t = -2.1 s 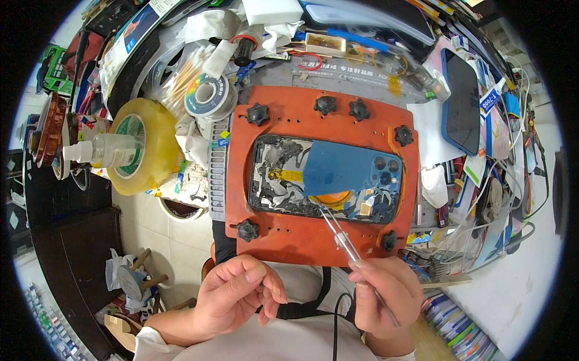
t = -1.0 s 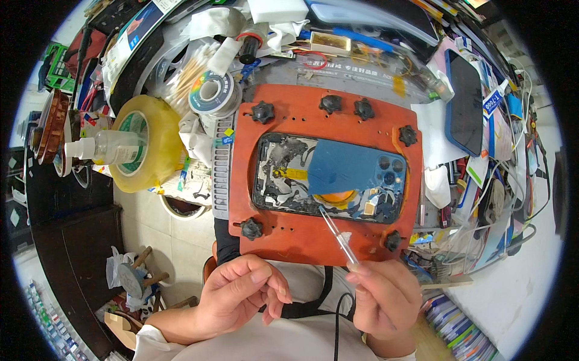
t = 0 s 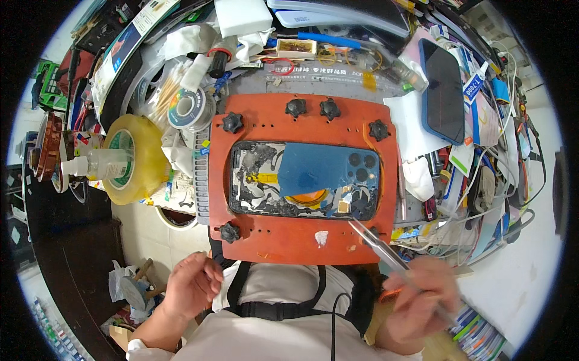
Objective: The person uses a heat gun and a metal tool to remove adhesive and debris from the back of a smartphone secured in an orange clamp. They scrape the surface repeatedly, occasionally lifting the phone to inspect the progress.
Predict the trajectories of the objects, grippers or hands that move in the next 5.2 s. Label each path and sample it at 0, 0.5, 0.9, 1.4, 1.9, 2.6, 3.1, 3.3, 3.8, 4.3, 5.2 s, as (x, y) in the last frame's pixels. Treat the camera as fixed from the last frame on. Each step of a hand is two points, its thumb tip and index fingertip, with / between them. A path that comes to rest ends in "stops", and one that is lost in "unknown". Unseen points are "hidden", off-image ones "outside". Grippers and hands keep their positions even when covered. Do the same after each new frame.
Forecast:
metal tweezers: (400, 269) (344, 177) (341, 167) (344, 161) (223, 283) (325, 342) (395, 268) (388, 267) (395, 254) (385, 252) (391, 245)
left hand: (195, 253)/(205, 271) (196, 250)/(201, 264) (206, 248)/(211, 264) (224, 255)/(227, 272) (208, 246)/(220, 259) (164, 204)/(166, 205) (192, 228)/(193, 221) (220, 256)/(217, 244) (313, 283)/(329, 243) (345, 246)/(360, 195) (156, 224)/(156, 221)
right hand: (429, 295)/(411, 279) (336, 184)/(334, 171) (341, 175)/(337, 167) (333, 167)/(339, 163) (230, 285)/(214, 274) (310, 334)/(298, 317) (383, 288)/(401, 275) (378, 288)/(392, 272) (386, 271)/(399, 261) (386, 274)/(389, 266) (385, 257)/(397, 241)

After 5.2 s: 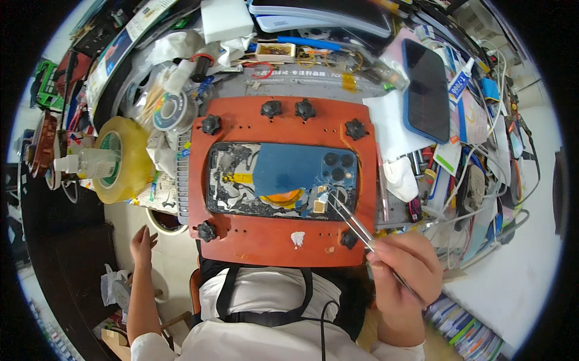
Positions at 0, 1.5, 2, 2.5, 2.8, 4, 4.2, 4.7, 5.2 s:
metal tweezers: (372, 246) (355, 250) (378, 243) (364, 262) (355, 241) (365, 242) (363, 242) (339, 297) (356, 260)
left hand: (147, 228)/(146, 225) (298, 258)/(307, 237) (296, 252)/(305, 229) (243, 268)/(249, 248) (239, 291)/(259, 289) (253, 250)/(275, 212) (253, 252)/(276, 214) (257, 270)/(294, 259) (243, 267)/(268, 286)
right hand: (367, 259)/(377, 242) (343, 271)/(353, 254) (371, 264)/(372, 253) (373, 280)/(371, 272) (349, 261)/(354, 242) (375, 246)/(365, 233) (370, 245)/(360, 232) (359, 307)/(351, 293) (352, 277)/(354, 265)

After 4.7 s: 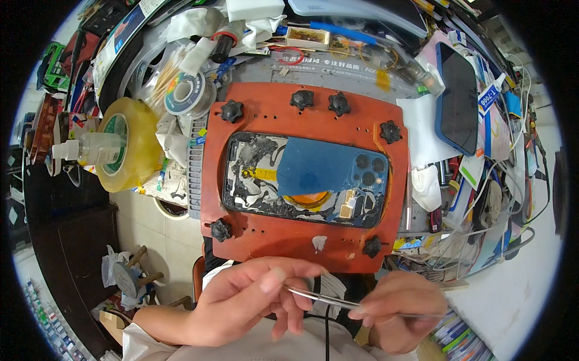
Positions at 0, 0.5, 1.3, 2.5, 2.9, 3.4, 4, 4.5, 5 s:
metal tweezers: (357, 308) (375, 268) (385, 263) (408, 257) (411, 250) (407, 250) (413, 246) (370, 319) (413, 257)
small blue glass shard: (329, 218) (329, 218) (329, 218) (355, 221) (356, 221) (350, 228) (351, 227) (313, 303) hidden
left hand: (274, 275)/(312, 264) (257, 269)/(284, 291) (262, 270)/(287, 288) (277, 282)/(296, 294) (279, 283)/(300, 293) (278, 283)/(300, 294) (280, 288)/(301, 296) (285, 281)/(320, 298) (281, 285)/(299, 296)
right hand: (377, 319)/(370, 304) (367, 284)/(374, 274) (384, 272)/(383, 253) (425, 267)/(413, 251) (429, 256)/(414, 241) (426, 252)/(408, 242) (436, 240)/(420, 234) (382, 331)/(372, 320) (411, 268)/(414, 250)

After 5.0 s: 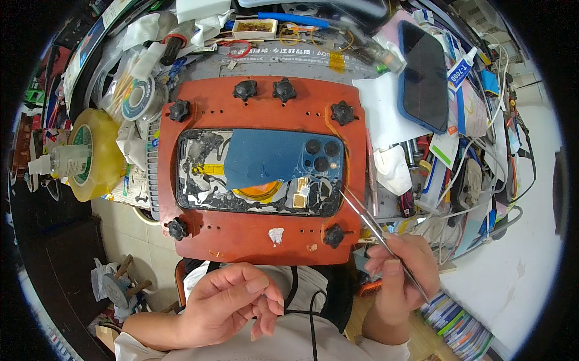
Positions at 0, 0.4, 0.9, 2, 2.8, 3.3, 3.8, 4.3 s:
metal tweezers: (385, 245) (381, 237) (379, 233) (332, 318) (357, 233) (306, 327) (419, 289) (387, 298)
left hand: (246, 281)/(266, 291) (254, 281)/(275, 291) (258, 282)/(282, 290) (255, 277)/(288, 292) (254, 282)/(282, 290) (242, 271)/(281, 290) (184, 248)/(196, 271) (147, 208)/(148, 208)
right hand: (384, 257)/(385, 237) (380, 251)/(379, 232) (378, 250)/(375, 235) (342, 338)/(343, 326) (350, 255)/(357, 237) (316, 339)/(314, 331) (424, 293)/(428, 267) (387, 318)/(396, 304)

